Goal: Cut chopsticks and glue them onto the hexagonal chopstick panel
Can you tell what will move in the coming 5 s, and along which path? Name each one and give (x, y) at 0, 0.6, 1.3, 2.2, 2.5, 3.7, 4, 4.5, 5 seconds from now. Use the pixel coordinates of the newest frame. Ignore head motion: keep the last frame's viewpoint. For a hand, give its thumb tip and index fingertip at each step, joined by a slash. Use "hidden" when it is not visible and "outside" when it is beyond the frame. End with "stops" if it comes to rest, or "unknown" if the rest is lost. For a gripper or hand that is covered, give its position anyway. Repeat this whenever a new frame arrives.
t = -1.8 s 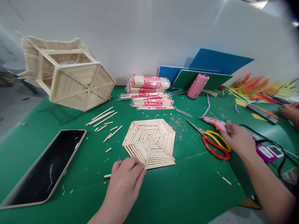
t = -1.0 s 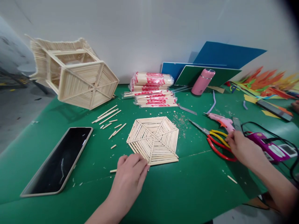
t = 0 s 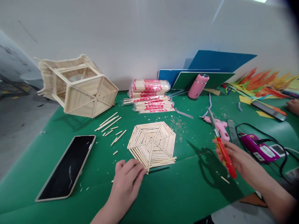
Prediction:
scissors with red and yellow handles: (200, 149) (185, 166) (175, 161) (178, 168) (179, 171) (180, 173) (181, 173) (179, 167) (182, 170)
long wooden chopstick: (146, 170) (147, 137) (162, 139) (165, 147) (166, 151) (167, 155) (168, 155) (166, 150) (167, 152)
left hand: (142, 170)/(145, 170) (146, 141)/(147, 144) (155, 146)/(158, 147) (158, 151)/(160, 158) (159, 154)/(163, 159) (162, 157)/(167, 164) (162, 158)/(168, 163) (161, 155)/(168, 158) (163, 154)/(171, 160)

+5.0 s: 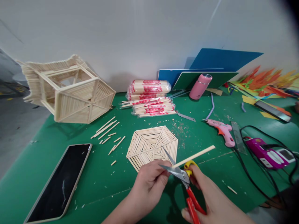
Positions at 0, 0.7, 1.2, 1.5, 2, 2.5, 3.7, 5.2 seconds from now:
scissors with red and yellow handles: (188, 185) (185, 186) (186, 187) (188, 187) (187, 186) (190, 191) (208, 166) (204, 151)
long wooden chopstick: (171, 167) (170, 167) (172, 167) (172, 170) (171, 168) (173, 174) (169, 167) (119, 148)
short cut chopstick piece: hidden hidden hidden hidden hidden hidden (167, 97) (166, 113)
left hand: (167, 170)/(176, 177) (166, 172)/(172, 178) (167, 174)/(172, 179) (169, 175)/(177, 181) (168, 172)/(175, 176) (175, 176)/(180, 186) (174, 171)/(175, 185) (125, 145)/(126, 142)
right hand: (186, 210)/(183, 177) (184, 209)/(180, 179) (187, 208)/(181, 183) (187, 208)/(184, 177) (187, 205)/(184, 180) (192, 207)/(186, 184) (200, 167)/(201, 159) (170, 116)/(166, 114)

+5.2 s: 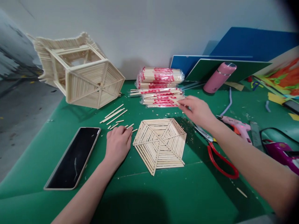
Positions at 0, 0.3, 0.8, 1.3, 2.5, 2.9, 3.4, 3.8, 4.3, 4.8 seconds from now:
short cut chopstick piece: (178, 103) (175, 176) (167, 177) (166, 174) (172, 171) (174, 169) (173, 168) (171, 168) (171, 170) (174, 169)
left hand: (132, 133)/(132, 129) (139, 147)/(140, 142) (153, 172)/(158, 170) (153, 173)/(157, 172) (158, 173)/(158, 174) (159, 172)/(160, 172) stops
right hand: (181, 107)/(177, 105) (183, 172)/(178, 171) (178, 174)/(173, 173) (177, 173)/(172, 172) (179, 174)/(174, 166) (188, 171)/(184, 167) stops

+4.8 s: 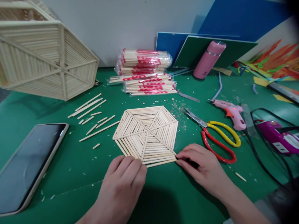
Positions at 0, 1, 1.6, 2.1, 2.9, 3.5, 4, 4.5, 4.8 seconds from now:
short cut chopstick piece: (161, 163) (159, 164) (160, 165) (160, 164) (160, 163) (161, 163) (162, 163) (162, 165) (163, 172)
left hand: (143, 171)/(146, 169) (139, 173)/(140, 169) (139, 171)/(144, 172) (141, 171)/(145, 173) (140, 168)/(146, 172) (149, 169)/(152, 170) (149, 169)/(151, 171) (143, 170)/(147, 172) (143, 175)/(147, 178)
right hand: (181, 161)/(177, 159) (181, 162)/(177, 159) (180, 163)/(176, 159) (181, 162)/(176, 159) (181, 162)/(177, 159) (180, 161)/(176, 158) (195, 156)/(191, 149) (228, 132)/(230, 128) (230, 119)/(239, 115)

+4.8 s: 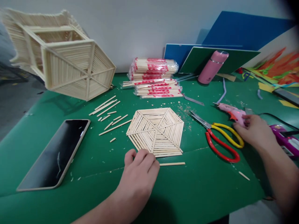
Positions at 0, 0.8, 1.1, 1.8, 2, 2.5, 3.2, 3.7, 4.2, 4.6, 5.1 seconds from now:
pink hot glue gun: (235, 114) (214, 138) (214, 134) (199, 165) (193, 168) (190, 167) (191, 167) (192, 167) (193, 166) (201, 166) (207, 166)
short cut chopstick piece: (171, 164) (169, 174) (169, 174) (168, 173) stops
left hand: (153, 165)/(156, 169) (151, 175)/(155, 179) (151, 173)/(156, 179) (149, 175)/(152, 179) (148, 175)/(151, 179) (149, 174)/(151, 179) (149, 174)/(151, 179) (148, 174)/(151, 178) stops
right hand: (233, 120)/(243, 117) (223, 148)/(218, 139) (220, 142)/(210, 133) (201, 187)/(191, 163) (197, 187)/(187, 166) (194, 187)/(183, 167) (195, 186)/(185, 169) (195, 186)/(185, 168) (199, 188)/(186, 166) (203, 186)/(194, 178) (209, 188)/(195, 165)

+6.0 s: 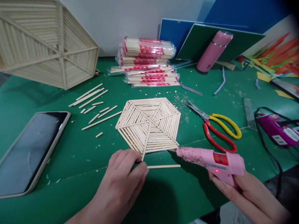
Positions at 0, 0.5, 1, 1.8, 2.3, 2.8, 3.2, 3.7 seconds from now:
pink hot glue gun: (217, 162) (224, 162) (228, 162) (229, 161) (234, 147) (235, 106) (235, 111) (235, 111)
short cut chopstick piece: (163, 167) (163, 166) (163, 166) (163, 166) (163, 166) (163, 166) (164, 165) (158, 163)
left hand: (143, 169)/(146, 172) (143, 168)/(148, 170) (142, 169)/(146, 171) (143, 169)/(147, 172) (143, 169)/(146, 172) (142, 168)/(147, 172) (145, 170)/(148, 174) (141, 166)/(145, 165)
right hand: (219, 188)/(207, 167) (224, 188)/(214, 167) (225, 182)/(219, 167) (227, 187)/(218, 167) (227, 171)/(224, 166) (235, 113)/(237, 114) (193, 153)/(188, 149) (165, 162)/(163, 164)

